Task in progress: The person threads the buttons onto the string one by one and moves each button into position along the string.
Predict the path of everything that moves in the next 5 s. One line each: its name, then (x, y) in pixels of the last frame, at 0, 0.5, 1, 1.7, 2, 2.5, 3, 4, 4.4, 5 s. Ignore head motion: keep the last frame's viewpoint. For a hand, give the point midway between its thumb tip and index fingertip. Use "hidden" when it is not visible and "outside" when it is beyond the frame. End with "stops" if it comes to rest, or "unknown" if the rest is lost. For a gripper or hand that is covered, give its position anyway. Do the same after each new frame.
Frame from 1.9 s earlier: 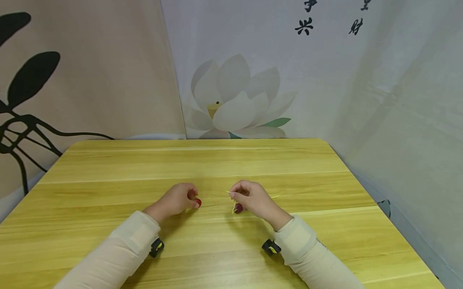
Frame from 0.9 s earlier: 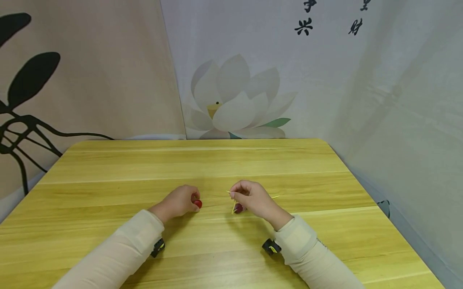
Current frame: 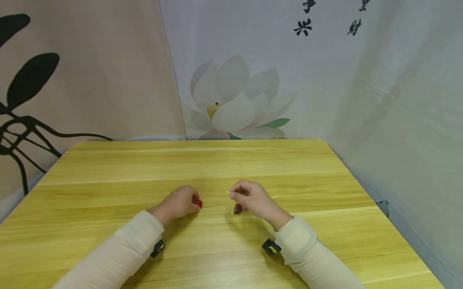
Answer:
red button: (198, 204) (201, 194) (205, 187) (213, 187) (216, 189) (219, 190) stops
left hand: (195, 206) (199, 198) (203, 190) (210, 191) (213, 191) (216, 193) stops

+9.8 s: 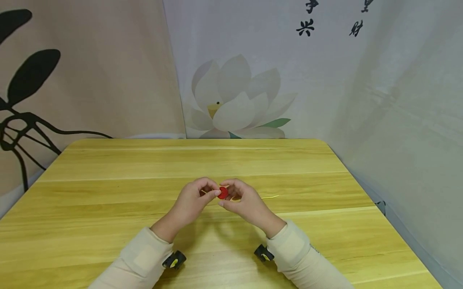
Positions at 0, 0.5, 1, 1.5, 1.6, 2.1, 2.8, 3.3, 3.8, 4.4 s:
red button: (223, 193) (224, 194) (224, 195) (224, 195) (223, 195) (222, 195) (224, 197) (225, 198) (227, 202) (229, 206)
right hand: (215, 194) (215, 195) (216, 197) (215, 195) (215, 196) (213, 199) (215, 199) (218, 198) (220, 203) (223, 208)

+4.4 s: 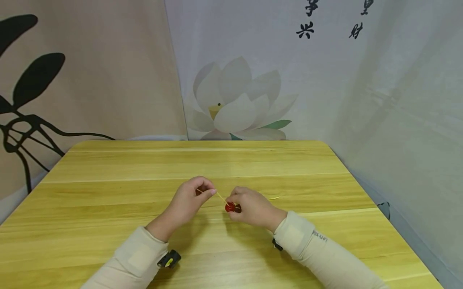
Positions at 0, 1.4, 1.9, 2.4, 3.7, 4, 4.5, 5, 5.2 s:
left hand: (211, 191) (211, 192) (211, 194) (212, 193) (215, 193) (214, 193) (213, 192) (200, 182) (195, 180)
right hand: (224, 209) (228, 214) (225, 212) (224, 202) (214, 196) (213, 196) (214, 196) stops

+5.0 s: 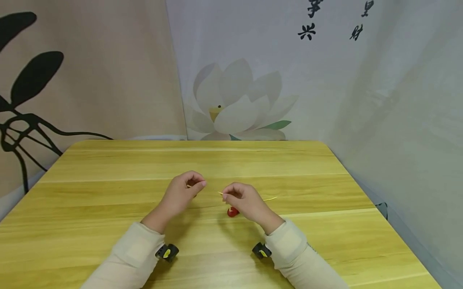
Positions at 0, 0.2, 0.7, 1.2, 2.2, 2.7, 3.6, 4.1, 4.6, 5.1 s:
red button: hidden (191, 195) (191, 195) (191, 195) (191, 195) (191, 195) (194, 192) (195, 192) (195, 195) (201, 186)
left hand: (201, 183) (196, 180) (190, 180) (188, 182) (187, 188) (190, 191) (190, 195) (192, 195) (192, 197) (198, 188)

